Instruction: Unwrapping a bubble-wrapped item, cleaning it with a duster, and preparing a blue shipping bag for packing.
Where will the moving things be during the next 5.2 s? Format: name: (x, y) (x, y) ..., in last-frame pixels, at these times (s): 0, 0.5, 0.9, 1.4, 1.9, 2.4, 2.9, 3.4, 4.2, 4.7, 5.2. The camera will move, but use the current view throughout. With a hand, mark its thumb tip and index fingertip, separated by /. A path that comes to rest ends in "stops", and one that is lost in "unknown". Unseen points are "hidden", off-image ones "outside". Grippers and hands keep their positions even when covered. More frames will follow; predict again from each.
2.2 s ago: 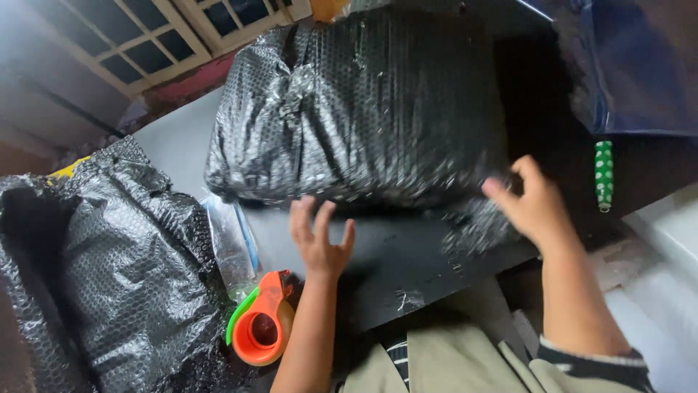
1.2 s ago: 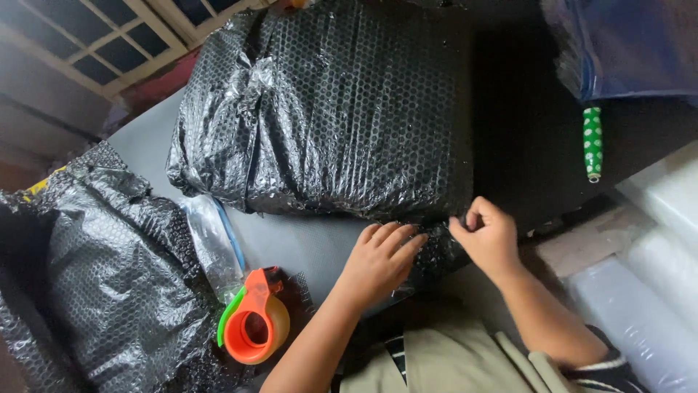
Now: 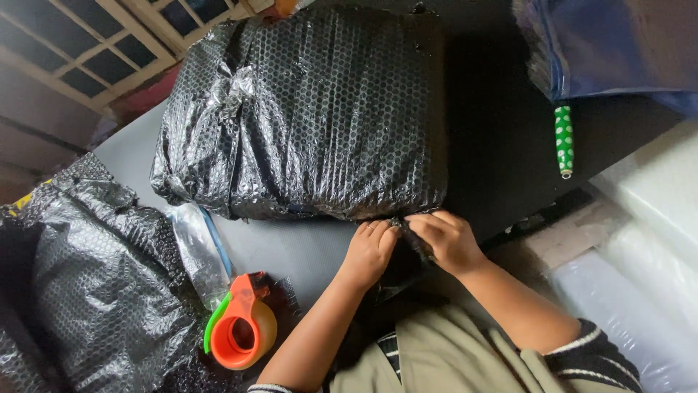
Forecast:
black bubble-wrapped package: (305, 118) (308, 116) (306, 116) (308, 117) (308, 121) (307, 123) (306, 135) stops
left hand: (398, 233)/(396, 229) (392, 233)/(398, 220) (387, 224)/(389, 224) (384, 214)/(384, 218) (382, 213)/(382, 212) (374, 253)/(369, 239) (385, 314)/(369, 280) (392, 352)/(396, 331) (387, 295)/(396, 291) (406, 300)/(398, 312) (378, 312)/(380, 309)
right hand: (418, 228)/(404, 223) (401, 228)/(409, 230) (406, 228)/(402, 224) (407, 208)/(419, 224) (417, 194)/(428, 210) (405, 204)/(425, 207) (395, 204)/(427, 205) (395, 206)/(426, 205) (401, 202)/(424, 204) stops

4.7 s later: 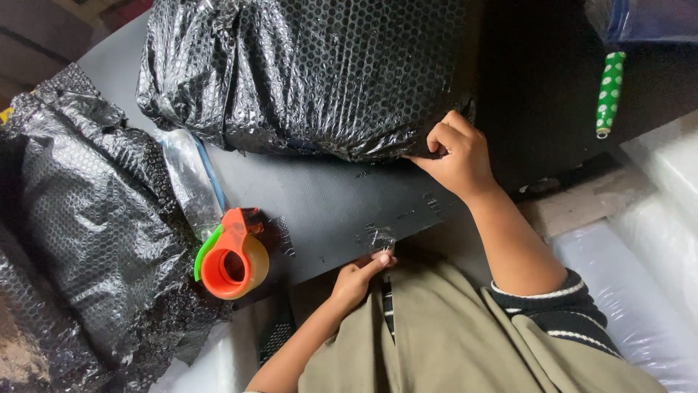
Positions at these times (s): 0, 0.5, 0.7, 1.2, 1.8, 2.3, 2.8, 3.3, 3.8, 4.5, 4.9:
black bubble-wrapped package: (311, 63) (312, 61) (312, 60) (313, 46) (316, 47) (317, 35) (319, 32) (317, 32) (309, 51) stops
feather duster with green handle: (599, 20) (599, 20) (599, 20) (599, 20) (599, 20) (599, 20) (599, 20) (599, 20) (599, 20) outside outside
small piece of clear tape: (381, 241) (376, 240) (365, 239) (359, 243) hidden hidden hidden hidden hidden hidden hidden
left hand: (401, 251)/(391, 262) (371, 260)/(374, 258) (365, 264)/(366, 260) (360, 275)/(352, 270) (380, 206)/(370, 200) (376, 149)/(373, 162) (380, 141)/(369, 138) (393, 152)/(378, 137) (293, 257)/(263, 221) (259, 173)/(230, 149) (230, 128)/(197, 100)
right hand: (408, 146)/(438, 155) (407, 147)/(436, 155) (406, 149)/(435, 156) (401, 155)/(433, 155) (410, 155)/(433, 157) (412, 150)/(432, 157) (402, 166)/(429, 158) (405, 155)/(428, 158) (593, 98)/(649, 76) (515, 98)/(525, 58) (459, 55)/(454, 20)

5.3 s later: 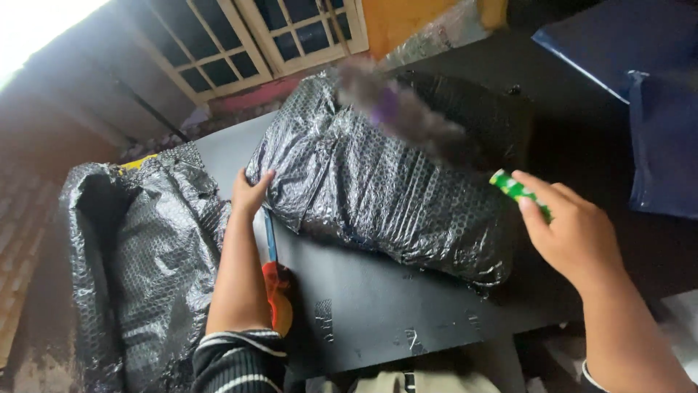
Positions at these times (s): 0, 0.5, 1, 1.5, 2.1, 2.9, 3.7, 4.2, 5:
black bubble-wrapped package: (387, 175) (411, 183) (406, 182) (408, 188) (410, 185) (410, 182) (408, 179) (412, 177) (414, 180)
feather duster with green handle: (434, 133) (387, 131) (387, 144) (374, 175) (469, 140) (474, 96) (464, 209) (484, 206) (497, 121)
left hand: (273, 171)/(244, 168) (301, 231)/(266, 220) (347, 248)/(322, 218) (338, 256)/(326, 225) (334, 250)/(326, 224) stops
right hand: (528, 203)/(516, 174) (467, 141)/(459, 126) (470, 156)/(462, 144) (467, 170)/(460, 154) (584, 160)/(579, 150) (586, 122)/(598, 142) (573, 148)/(584, 159) (590, 148)/(597, 161) (616, 132)/(625, 155)

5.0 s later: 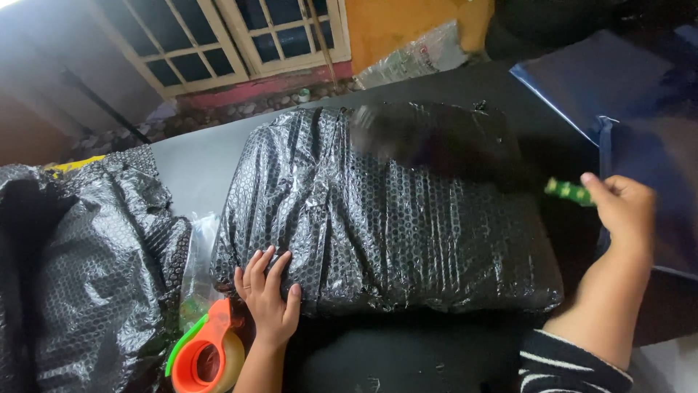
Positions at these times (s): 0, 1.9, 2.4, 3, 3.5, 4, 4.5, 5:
black bubble-wrapped package: (387, 212) (397, 202) (398, 267) (391, 228) (386, 207) (385, 205) (380, 201) (378, 194)
feather duster with green handle: (474, 155) (539, 141) (539, 141) (539, 141) (542, 126) (335, 197) (338, 222) (339, 243)
left hand: (294, 283)/(289, 256) (203, 267)/(211, 233) (164, 294)/(67, 213) (305, 322)/(287, 266) (329, 320)/(297, 270) (324, 304)/(296, 272) (323, 302)/(298, 274) (320, 301)/(299, 278)
right hand: (586, 175)/(594, 198) (606, 236)/(577, 232) unknown

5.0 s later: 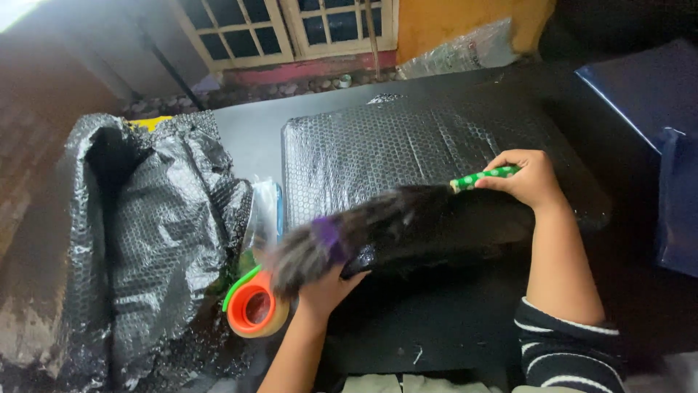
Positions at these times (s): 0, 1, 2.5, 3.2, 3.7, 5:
feather duster with green handle: (387, 216) (457, 136) (492, 165) (525, 130) (488, 167) (578, 133)
left hand: (362, 268)/(348, 243) (371, 265)/(350, 234) (369, 265)/(349, 234) (369, 265)/(348, 234) (368, 266)/(346, 234) (314, 247)/(257, 226)
right hand: (476, 179)/(486, 168) (543, 157)/(564, 164) (599, 167)/(607, 183) (622, 160)/(628, 182) (601, 168)/(609, 182) (569, 178)/(580, 186)

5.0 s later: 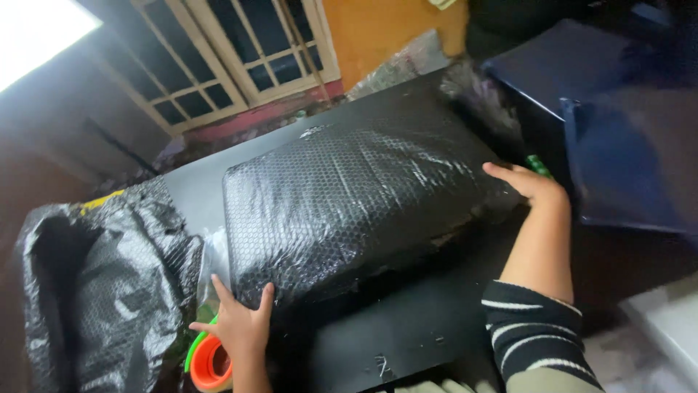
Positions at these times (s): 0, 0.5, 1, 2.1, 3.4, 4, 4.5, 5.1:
black bubble-wrapped package: (365, 202) (438, 196) hidden hidden hidden hidden hidden hidden
blue bag with clear plastic front: (638, 158) (638, 158) (638, 158) (588, 117) (336, 181) (353, 169) (357, 165) (355, 174)
left hand: (270, 285)/(213, 277) (294, 280)/(239, 235) (567, 225)/(578, 196) (324, 235)/(325, 230) (331, 237)/(329, 234) (265, 244)/(249, 248) (263, 243)/(228, 238) (333, 245)/(315, 222)
right hand: (484, 166)/(504, 170) (654, 231)/(670, 216) outside (627, 141)/(614, 121) (372, 224)/(363, 208) (463, 148)/(471, 156) (459, 201)/(462, 182) (408, 200)/(423, 168)

